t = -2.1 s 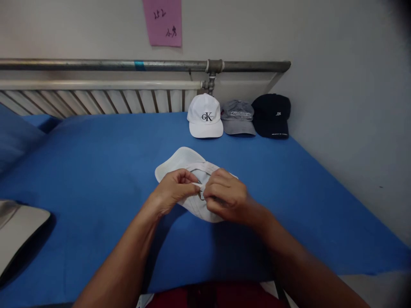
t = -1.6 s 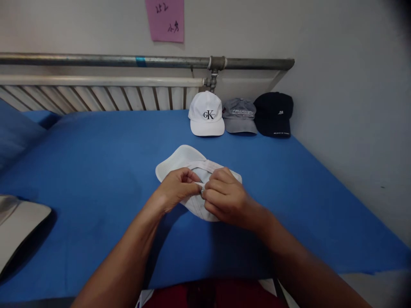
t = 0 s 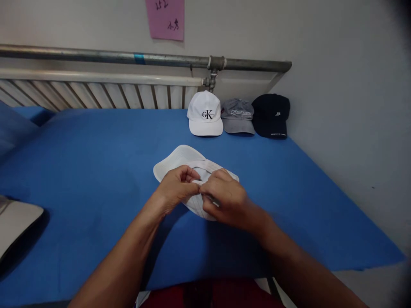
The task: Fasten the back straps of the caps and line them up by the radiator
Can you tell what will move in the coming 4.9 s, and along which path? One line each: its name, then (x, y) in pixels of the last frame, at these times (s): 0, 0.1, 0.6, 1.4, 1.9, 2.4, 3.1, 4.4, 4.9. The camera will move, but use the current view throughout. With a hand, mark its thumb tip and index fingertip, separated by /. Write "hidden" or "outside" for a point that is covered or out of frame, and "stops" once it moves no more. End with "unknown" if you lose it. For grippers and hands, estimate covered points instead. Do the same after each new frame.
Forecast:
white cap with dark polo player logo: (194, 181) (193, 181) (193, 180) (193, 181) (194, 180) (198, 181) (203, 179) (204, 191) (205, 190)
left hand: (203, 188)/(198, 178) (202, 187)/(197, 177) (201, 184)/(197, 176) (199, 188)/(195, 177) (201, 185)/(196, 176) (202, 185)/(196, 176) (208, 185)/(207, 182) (210, 200)/(202, 205) (208, 199)/(201, 204)
right hand: (208, 192)/(202, 196) (207, 190)/(202, 191) (205, 189)/(203, 193) (207, 187)/(202, 192) (214, 180)/(209, 183) (212, 188)/(207, 180) (223, 184)/(220, 185) (220, 202)/(212, 200) (212, 195)/(214, 201)

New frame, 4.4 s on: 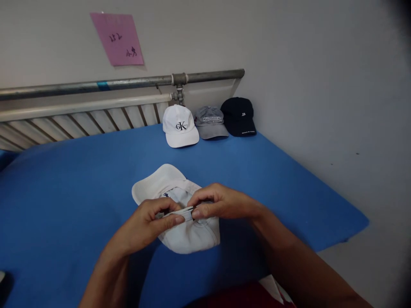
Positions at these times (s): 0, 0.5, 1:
left hand: (185, 215)/(180, 222) (181, 216)/(177, 222) (177, 221)/(170, 227)
right hand: (194, 215)/(188, 215) (185, 211)/(189, 216) (192, 210)/(193, 210)

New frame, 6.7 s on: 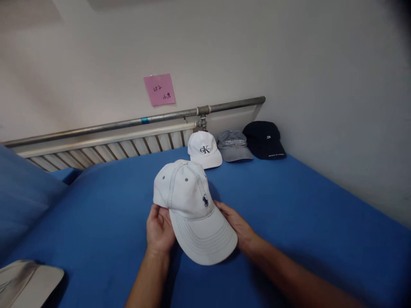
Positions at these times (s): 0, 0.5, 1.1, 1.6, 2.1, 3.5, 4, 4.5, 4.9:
white cap with dark polo player logo: (194, 210) (197, 214) (200, 228) (202, 229) (200, 228) (198, 223) (198, 222) (205, 224) (203, 228)
left hand: (159, 199)/(166, 189) (172, 204)/(178, 196) (180, 209)/(186, 205) (178, 206)/(184, 200) (176, 206)/(181, 200) (145, 213)/(161, 208) unknown
right hand: (210, 202)/(207, 204) (219, 197)/(212, 194) (224, 189)/(214, 191) (230, 184)/(212, 185) (231, 185)/(216, 183) (215, 195)/(212, 204) (231, 187)/(212, 194) (233, 180)/(215, 189) (227, 182)/(214, 187)

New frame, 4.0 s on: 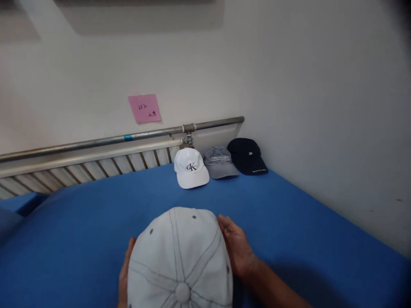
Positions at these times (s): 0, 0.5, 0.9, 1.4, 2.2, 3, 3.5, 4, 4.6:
white cap with dark polo player logo: (180, 264) (188, 263) (187, 267) (190, 272) (220, 254) (191, 235) (189, 235) (148, 181) (159, 180)
right hand: (216, 215)/(196, 224) (218, 205)/(200, 217) (213, 206)/(201, 211) (206, 214)/(204, 215) (229, 199)/(229, 198) (220, 197)/(215, 198) (217, 199)/(215, 201) (218, 200)/(214, 203) (214, 200)/(211, 205)

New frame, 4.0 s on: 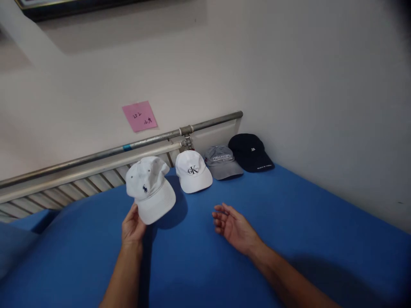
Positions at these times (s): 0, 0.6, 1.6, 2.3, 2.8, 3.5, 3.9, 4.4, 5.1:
white cap with dark polo player logo: (150, 188) (162, 186) (163, 183) (162, 181) stops
beige cap: hidden hidden hidden hidden hidden outside outside (209, 251) (198, 248)
left hand: (140, 205)/(138, 193) (149, 194)/(149, 187) (153, 191)/(150, 188) (166, 202)/(158, 197) (161, 204)/(155, 201) outside outside (153, 285)/(152, 266) (164, 231)/(158, 220)
right hand: (222, 203)/(217, 207) (216, 205)/(214, 210) (208, 216)/(207, 219) (205, 220)/(205, 222) (205, 222)/(205, 222) (199, 234)/(201, 231) (202, 243)/(203, 237) (240, 207)/(218, 214) (225, 233)/(218, 221)

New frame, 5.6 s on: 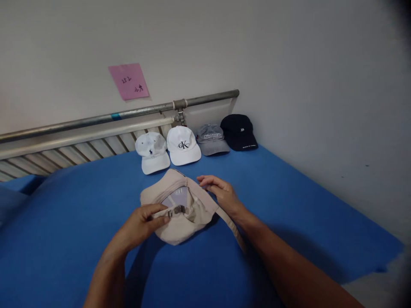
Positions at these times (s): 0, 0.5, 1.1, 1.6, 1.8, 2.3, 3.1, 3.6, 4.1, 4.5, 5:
beige cap: (179, 206) (163, 209) (163, 213) (164, 209) (165, 207) (169, 208) (169, 210) (169, 211) (169, 211) stops
left hand: (170, 221)/(169, 218) (152, 210)/(153, 207) (152, 211)/(155, 207) (146, 211)/(149, 206) (147, 209)/(149, 207) (151, 212)/(152, 213) (156, 214)/(157, 216) (157, 214)/(159, 218) (160, 214)/(162, 219) (161, 216)/(163, 222) (165, 220)/(165, 230)
right hand: (207, 188)/(201, 188) (193, 239)/(183, 241) (173, 196)/(171, 201) (170, 201)/(166, 208) (171, 202)/(168, 204) (166, 211)/(170, 219) (169, 214)/(173, 222) (168, 215)/(173, 221) (165, 218)/(169, 225) (171, 220)/(170, 219) (173, 220)/(169, 219)

